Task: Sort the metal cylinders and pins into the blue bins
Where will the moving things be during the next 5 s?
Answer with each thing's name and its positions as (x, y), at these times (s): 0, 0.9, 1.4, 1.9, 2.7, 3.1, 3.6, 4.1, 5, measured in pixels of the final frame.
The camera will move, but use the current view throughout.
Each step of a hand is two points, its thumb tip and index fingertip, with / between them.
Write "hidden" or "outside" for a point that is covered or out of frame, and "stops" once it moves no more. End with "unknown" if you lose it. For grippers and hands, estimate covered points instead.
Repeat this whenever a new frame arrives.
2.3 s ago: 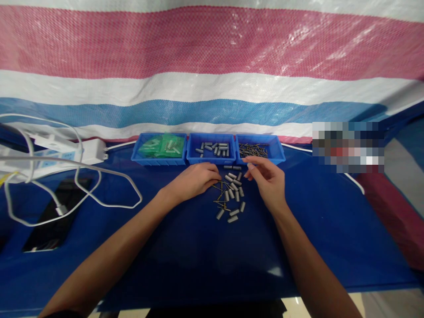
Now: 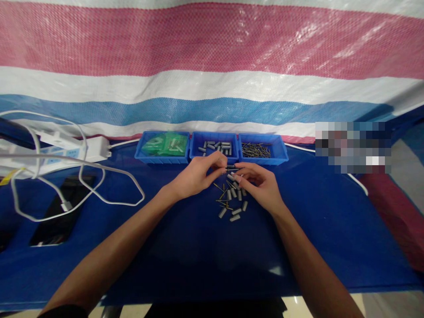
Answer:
thin dark metal pin: (229, 170) (255, 157) hidden hidden hidden hidden hidden hidden hidden
thin dark metal pin: hidden hidden hidden (221, 176) (230, 169) (230, 170) (230, 173) (255, 155) hidden
left hand: (225, 171)/(224, 169) (232, 193)/(237, 194) (228, 186)/(227, 187) (216, 177)/(221, 177) (227, 169)/(234, 161) (226, 171)/(233, 158) (231, 176)/(232, 162) (230, 193)/(232, 193) (219, 177)/(218, 181)
right hand: (235, 178)/(234, 166) (259, 159)/(259, 155) (257, 161)/(257, 157) (252, 163)/(252, 159) (239, 173)/(236, 170) (237, 177)/(236, 170) (235, 179)/(235, 175) (257, 161)/(260, 153) (253, 163)/(253, 158)

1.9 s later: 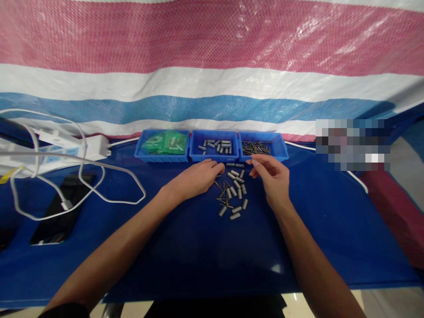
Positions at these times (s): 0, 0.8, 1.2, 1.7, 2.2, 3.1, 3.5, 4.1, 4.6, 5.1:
thin dark metal pin: (221, 174) (230, 167) (229, 168) (230, 171) (255, 153) hidden hidden hidden hidden hidden
left hand: (216, 175)/(221, 175) (226, 167)/(234, 159) (226, 169)/(233, 156) (231, 174)/(232, 160) (230, 191)/(232, 191) (219, 175)/(218, 179) (222, 175)/(223, 177) (225, 172)/(228, 172) (224, 176)/(226, 173) (226, 173)/(224, 175)
right hand: (252, 161)/(251, 157) (239, 171)/(236, 168) (237, 175)/(236, 168) (235, 177)/(235, 173) (257, 158)/(260, 151) (253, 161)/(253, 156) (246, 164)/(245, 160) (236, 177)/(234, 167) (234, 179)/(234, 171) (237, 173)/(238, 170)

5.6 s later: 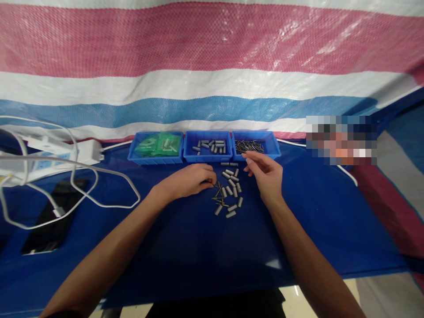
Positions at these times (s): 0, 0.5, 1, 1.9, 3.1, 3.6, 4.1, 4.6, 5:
bunch of thin metal pins: (219, 196) (219, 196) (219, 196) (219, 196) (219, 196) (218, 198) (220, 193) (221, 191) (218, 185)
left hand: (212, 185)/(213, 189) (212, 179)/(211, 184) (222, 176)/(226, 174) (224, 175)/(220, 173) (222, 174)/(223, 172) (220, 214)/(226, 197) (221, 202)/(221, 194) (214, 192)/(214, 195) (216, 186)/(216, 186)
right hand: (247, 160)/(247, 153) (245, 161)/(245, 156) (239, 166)/(237, 163) (226, 179)/(226, 177) (237, 166)/(238, 164) (235, 195)/(234, 175) (231, 200)/(234, 196) (234, 198)/(232, 202) (234, 198)/(233, 202)

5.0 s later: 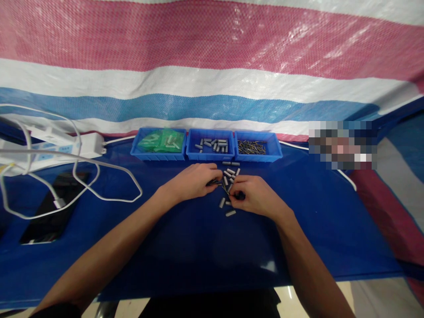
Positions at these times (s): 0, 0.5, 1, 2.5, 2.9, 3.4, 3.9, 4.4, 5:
small silver metal cylinder: hidden (233, 183) (233, 178) hidden hidden hidden hidden hidden (230, 174)
thin dark metal pin: hidden hidden (226, 174) (243, 165) (247, 156) hidden hidden hidden hidden
left hand: (217, 185)/(217, 184) (226, 182)/(231, 179) (224, 178)/(226, 179) (224, 187)/(225, 183) (225, 189)/(224, 192) (223, 186)/(227, 188) (226, 185)/(225, 186) (226, 170)/(233, 169) (231, 165)/(223, 168)
right hand: (235, 197)/(233, 201) (236, 190)/(234, 192) (234, 180)/(234, 183) (244, 163)/(246, 159) (250, 159)/(250, 155) (249, 160)/(248, 156) (249, 161)/(247, 157) (246, 162)/(245, 158) (235, 178)/(234, 168)

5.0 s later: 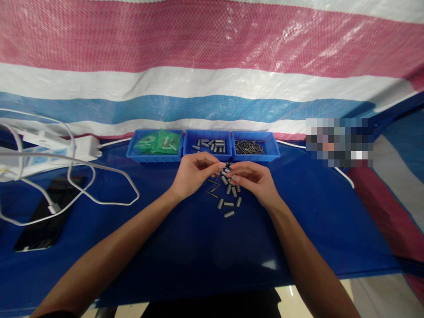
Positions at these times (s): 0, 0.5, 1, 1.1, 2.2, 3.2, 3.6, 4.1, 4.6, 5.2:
thin dark metal pin: (225, 166) (225, 166) (226, 169) (226, 170) (242, 156) hidden hidden hidden hidden hidden
thin dark metal pin: hidden hidden hidden hidden hidden (225, 167) (225, 166) (225, 168) (223, 170) (245, 155)
left hand: (228, 166)/(221, 168) (227, 164)/(217, 174) (228, 173)/(225, 172) (227, 173)/(226, 172) (215, 190)/(215, 190) (224, 170)/(226, 168) (226, 171)/(224, 161) (226, 170)/(225, 163) (225, 168)/(224, 163) (213, 174)/(218, 176)
right hand: (233, 179)/(231, 169) (234, 176)/(234, 169) (234, 175)/(233, 168) (233, 175)/(233, 170) (244, 163)/(243, 156) (237, 170)/(235, 163) (235, 171)/(233, 165) (233, 173)/(232, 167) (230, 178)/(229, 171) (245, 161)/(248, 154)

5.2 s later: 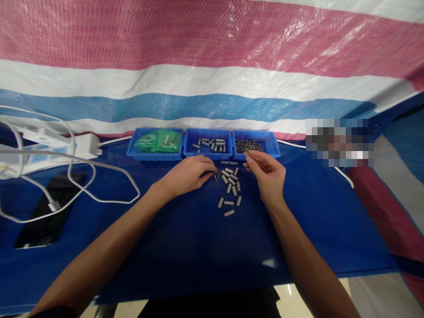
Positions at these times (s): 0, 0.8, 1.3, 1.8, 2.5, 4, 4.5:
thin dark metal pin: hidden (216, 173) (221, 170) (221, 171) (222, 168) (249, 149) hidden
left hand: (213, 173)/(218, 175) (213, 175)/(212, 178) (218, 176)/(216, 177) (220, 172)/(218, 173) (222, 170)/(219, 172) (212, 173)/(213, 176) (214, 174)/(215, 176)
right hand: (246, 160)/(249, 153) (243, 162)/(243, 157) (230, 173)/(228, 164) (229, 174)/(228, 170) (231, 172)/(230, 171) (248, 159)/(253, 146) (244, 161)/(245, 154)

